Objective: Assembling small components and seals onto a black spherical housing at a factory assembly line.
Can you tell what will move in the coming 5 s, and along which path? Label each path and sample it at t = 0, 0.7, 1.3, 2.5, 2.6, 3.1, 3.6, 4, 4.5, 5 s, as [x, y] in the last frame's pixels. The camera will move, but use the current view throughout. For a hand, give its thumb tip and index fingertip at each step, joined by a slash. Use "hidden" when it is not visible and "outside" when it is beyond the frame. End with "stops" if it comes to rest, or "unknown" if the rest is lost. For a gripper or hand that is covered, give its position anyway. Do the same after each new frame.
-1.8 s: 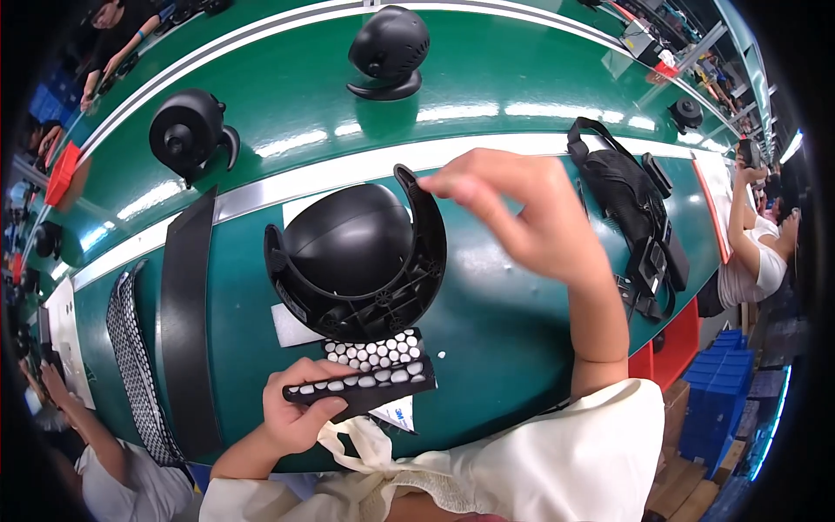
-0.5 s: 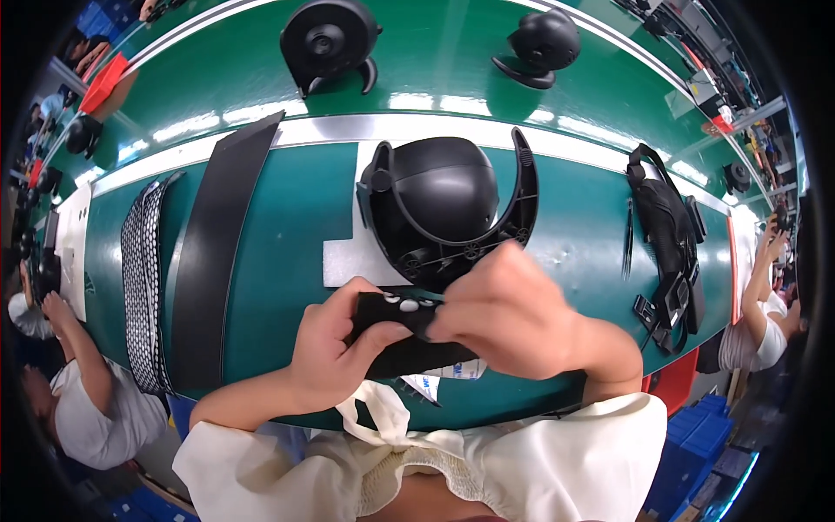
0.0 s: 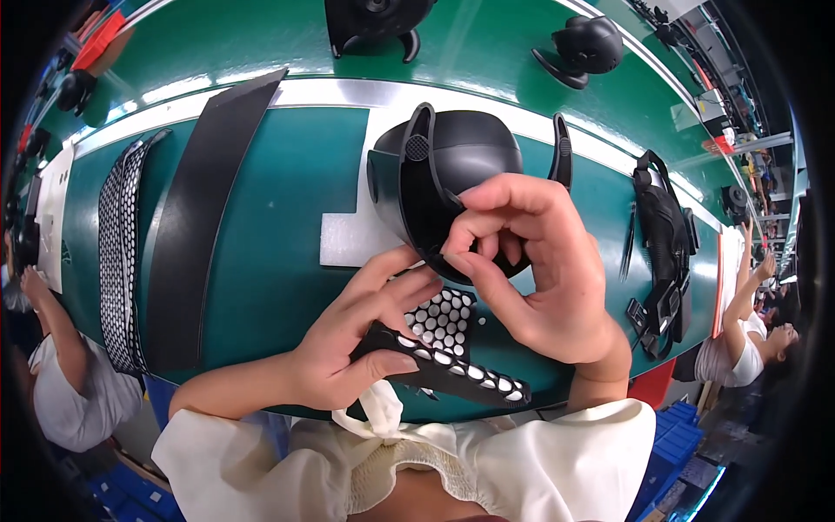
black spherical housing with curved stand: [457, 189] [463, 195] [459, 185] [437, 198] stops
black spherical housing with curved stand: [587, 48] [587, 48] [587, 48] [646, 90] [651, 98] [639, 197] [634, 210] stops
black sheet of adhesive pads: [441, 361] [444, 352] [448, 353] [414, 322] [416, 330] [459, 311] [451, 315] [445, 321] [439, 323] [426, 317]
left hand: [414, 364]/[412, 338] [409, 351]/[415, 321] [405, 354]/[420, 334] [391, 325]/[374, 299] [393, 333]/[375, 303] [443, 330]/[450, 266] [434, 321]/[424, 286] [419, 321]/[411, 300] [425, 321]/[421, 303] [416, 317]/[398, 302]
right hand: [468, 262]/[473, 193] [529, 259]/[534, 244] [520, 252]/[519, 236] [637, 75]/[674, 93] [647, 84]/[674, 95] [649, 230]/[673, 169] [528, 342]/[554, 267] [498, 327]/[512, 305] [504, 328]/[508, 300] [488, 333]/[482, 317]

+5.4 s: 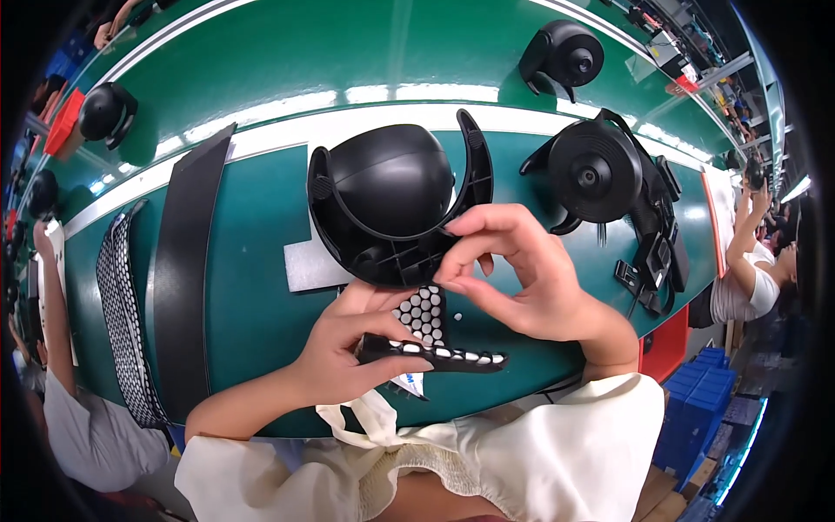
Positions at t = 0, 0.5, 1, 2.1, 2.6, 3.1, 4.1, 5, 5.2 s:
black spherical housing with curved stand: [394, 200] [411, 193] [400, 194] [393, 190] [396, 191] [393, 185] [490, 44] [507, 47] [507, 47]
black spherical housing with curved stand: [106, 112] [106, 112] [106, 112] [106, 112] [106, 112] [106, 112] [106, 112] [242, 26] [270, 19]
black sheet of adhesive pads: [428, 350] [451, 342] [430, 338] [426, 335] [428, 334] [414, 322] [453, 342] [352, 341] [354, 340]
left hand: [424, 366]/[421, 341] [439, 364]/[441, 338] [412, 346]/[407, 326] [404, 340]/[398, 318] [407, 340]/[399, 317] [392, 318]/[374, 303] [455, 358]/[448, 337] [329, 315]/[334, 301] [325, 314]/[324, 304]
right hand: [464, 283]/[463, 224] [474, 265]/[483, 217] [466, 289]/[446, 272] [500, 216]/[493, 209] [501, 221]/[496, 210] [485, 263]/[488, 210] [457, 82]/[461, 83] [257, 72]/[205, 21] [243, 25]/[238, 7]

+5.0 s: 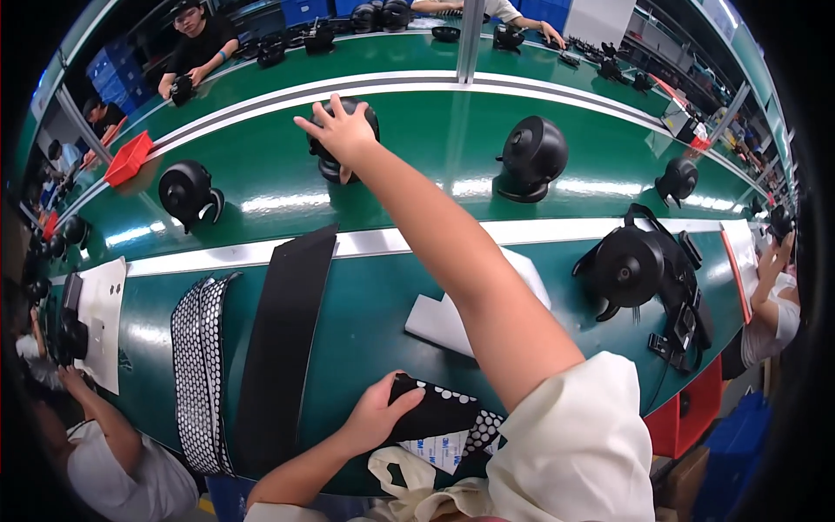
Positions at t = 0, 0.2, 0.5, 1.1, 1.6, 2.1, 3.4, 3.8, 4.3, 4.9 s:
black spherical housing with curved stand: [344, 137] [364, 133] [389, 139] [469, 263] [461, 298] [461, 298] [461, 298] [461, 298] [437, 304] [428, 297]
black sheet of adhesive pads: [437, 412] [439, 411] [431, 428] [450, 380] [458, 390] [498, 390] [443, 393] [451, 378] [432, 380] [409, 381]
left hand: [421, 392]/[422, 382] [418, 391]/[415, 383] [388, 405]/[390, 391] [396, 357]/[394, 303] [441, 399]/[421, 390] [473, 395]/[467, 379] [428, 377]/[423, 378] [419, 375]/[409, 369] unknown
right hand: [348, 176]/[300, 118] [335, 128]/[329, 109] [374, 168]/[397, 100] [490, 317]/[522, 235] [564, 314]/[570, 291] [519, 384]/[522, 355] [467, 374]/[454, 368] [465, 291]/[473, 209] [416, 292]/[413, 228] [408, 327]/[367, 282]

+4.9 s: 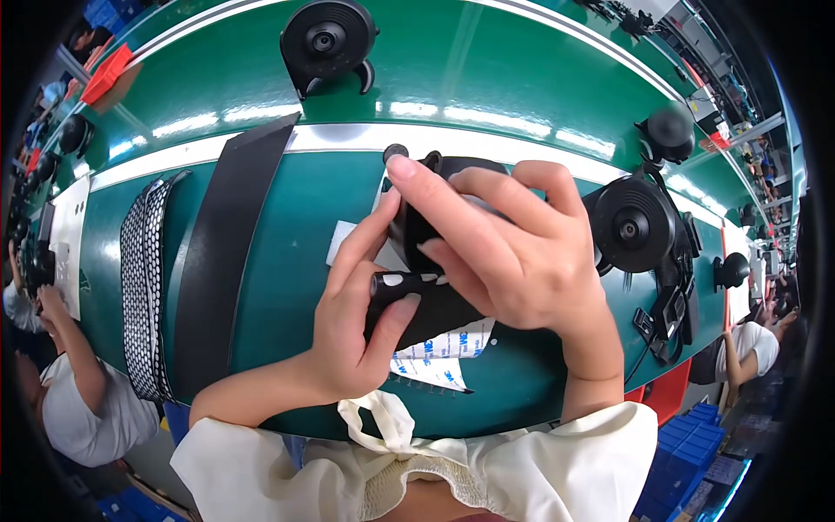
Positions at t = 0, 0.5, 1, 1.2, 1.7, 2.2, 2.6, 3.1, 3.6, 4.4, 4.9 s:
black spherical housing with curved stand: [446, 211] [437, 217] [420, 218] [425, 218] [421, 208] [421, 208] [421, 208] [421, 208] [421, 208] [407, 204] [411, 210]
black sheet of adhesive pads: [431, 311] [408, 306] [384, 308] [384, 308] [375, 301] [383, 337] [367, 355] [377, 337] [393, 388] [420, 362] [425, 362]
left hand: [403, 299]/[398, 253] [365, 292]/[362, 235] [338, 298]/[320, 212] [338, 299]/[321, 215] [331, 304]/[319, 282] [366, 326]/[364, 303] [382, 350]/[365, 325] [389, 350]/[366, 324] [403, 360]/[392, 355] [401, 365]/[393, 341] [397, 359]/[399, 327]
right hand: [443, 240]/[412, 168] [554, 188]/[544, 181] [528, 202]/[524, 191] [528, 212]/[524, 190] [547, 197]/[533, 169] [413, 333]/[416, 306] [406, 349]/[406, 341] [380, 354]/[377, 264] [406, 374]/[398, 344] [402, 268]/[415, 215] [449, 237]/[467, 188]

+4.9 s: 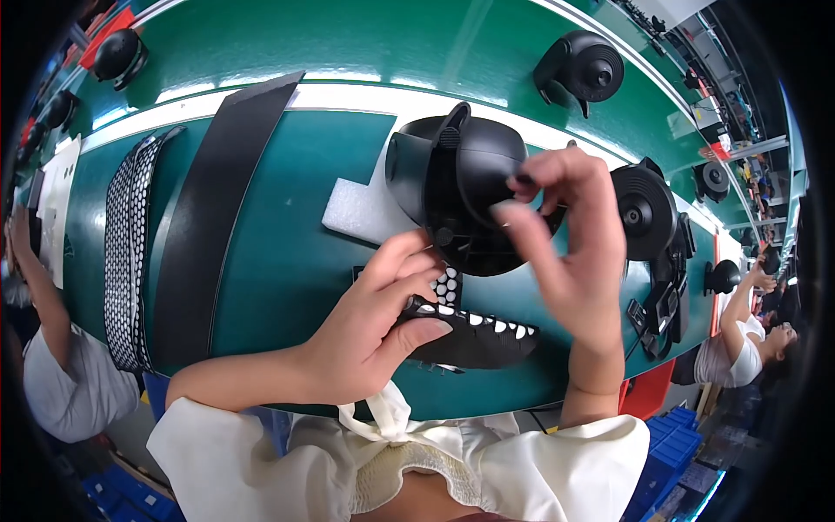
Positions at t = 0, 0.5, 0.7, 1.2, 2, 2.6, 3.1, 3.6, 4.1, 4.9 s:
black sheet of adhesive pads: [467, 335] [468, 334] [466, 333] [459, 329] [442, 314] [427, 301] [443, 319] [429, 323] [420, 309] [449, 324]
left hand: [440, 332]/[442, 300] [432, 327]/[436, 299] [429, 325]/[431, 300] [424, 316]/[426, 296] [425, 317]/[426, 302] [426, 301]/[406, 286] [428, 346]/[407, 294] [384, 336]/[429, 312] [410, 315]/[422, 295] [429, 330]/[423, 317]
right hand: [504, 218]/[532, 176] [516, 244]/[518, 237] [516, 248]/[518, 239] [516, 278]/[513, 241] [482, 320]/[482, 284] [454, 308]/[458, 268] [455, 352]/[463, 304] [472, 340]/[476, 298] [468, 316]/[473, 300] [498, 272]/[517, 229]

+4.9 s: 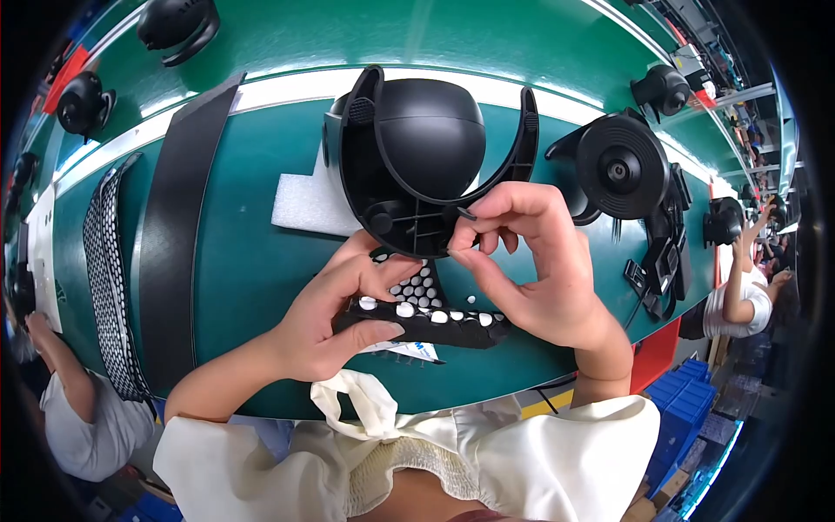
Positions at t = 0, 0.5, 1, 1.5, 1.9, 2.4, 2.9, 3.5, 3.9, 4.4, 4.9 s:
black spherical housing with curved stand: [424, 159] [429, 163] [435, 169] [453, 172] [461, 169] [458, 167] [452, 171] outside outside [525, 6] [525, 6]
black spherical housing with curved stand: [176, 22] [176, 22] [176, 22] [176, 22] [176, 22] [176, 22] [176, 22] [176, 22] [176, 22] outside outside
black sheet of adhesive pads: [420, 320] [428, 318] [430, 321] [442, 320] [446, 316] [444, 319] [448, 328] [430, 307] [413, 298] [410, 297] [403, 303]
left hand: [399, 329]/[389, 316] [400, 321]/[386, 305] [396, 332]/[388, 305] [407, 331]/[390, 305] [407, 322]/[396, 303] [406, 327]/[393, 306] [413, 346]/[413, 325] [406, 297]/[415, 278] [393, 291]/[381, 272] [388, 290]/[373, 275] [376, 306]/[367, 281]
right hand: [469, 255]/[482, 205] [474, 242]/[512, 209] [537, 202]/[530, 193] [528, 227]/[528, 220] [523, 238]/[533, 209] [515, 212]/[492, 191] [483, 249]/[501, 187] [488, 34]/[490, 33] [447, 45]/[449, 47] outside outside

